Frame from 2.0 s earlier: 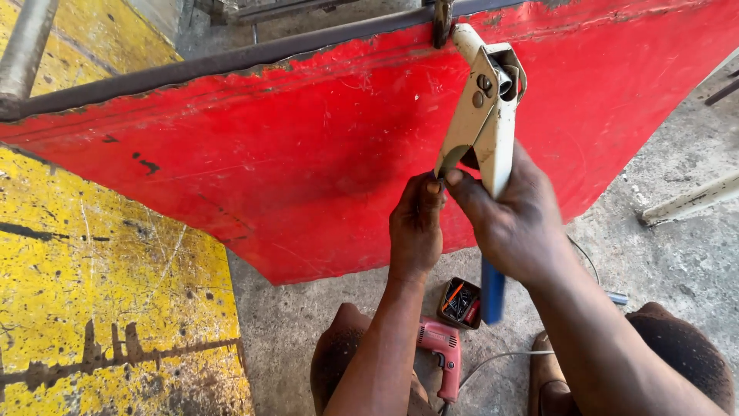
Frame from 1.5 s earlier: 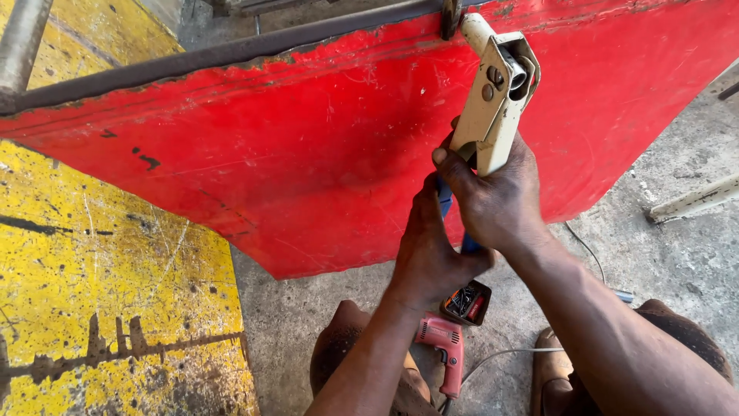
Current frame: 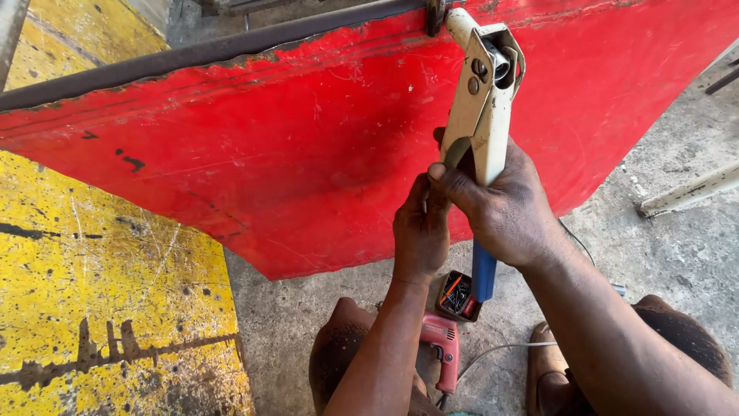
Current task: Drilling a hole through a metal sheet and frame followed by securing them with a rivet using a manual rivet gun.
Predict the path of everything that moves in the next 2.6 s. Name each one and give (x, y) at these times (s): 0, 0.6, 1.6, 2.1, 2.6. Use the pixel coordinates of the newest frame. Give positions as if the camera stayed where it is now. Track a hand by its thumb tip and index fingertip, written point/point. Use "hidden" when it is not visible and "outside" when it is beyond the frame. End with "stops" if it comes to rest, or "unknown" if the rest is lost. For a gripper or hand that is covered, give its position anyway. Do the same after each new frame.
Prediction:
cream rivet gun with blue handles: (477, 125) (479, 117) (537, 312) (558, 323) (535, 338)
left hand: (442, 186)/(450, 178) (479, 234)/(445, 190) (468, 315)/(456, 305) (478, 367)/(448, 393) unknown
right hand: (442, 178)/(446, 148) (417, 148)/(431, 150) (528, 308)/(537, 314) (539, 315)/(546, 290) (523, 325)/(516, 314)

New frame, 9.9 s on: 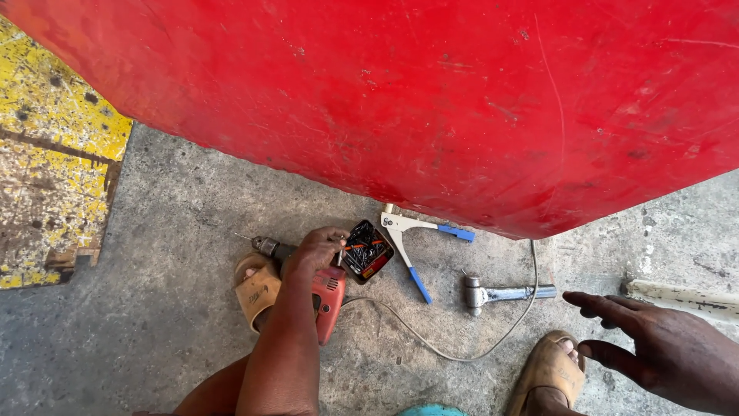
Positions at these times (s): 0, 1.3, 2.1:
small metal center punch: (341, 254) hidden (349, 343)
left hand: (344, 247)/(347, 236) (364, 247)/(361, 236) (332, 348)/(338, 338)
right hand: (585, 357)/(570, 300) (574, 367)/(555, 314) (505, 316)/(489, 294)

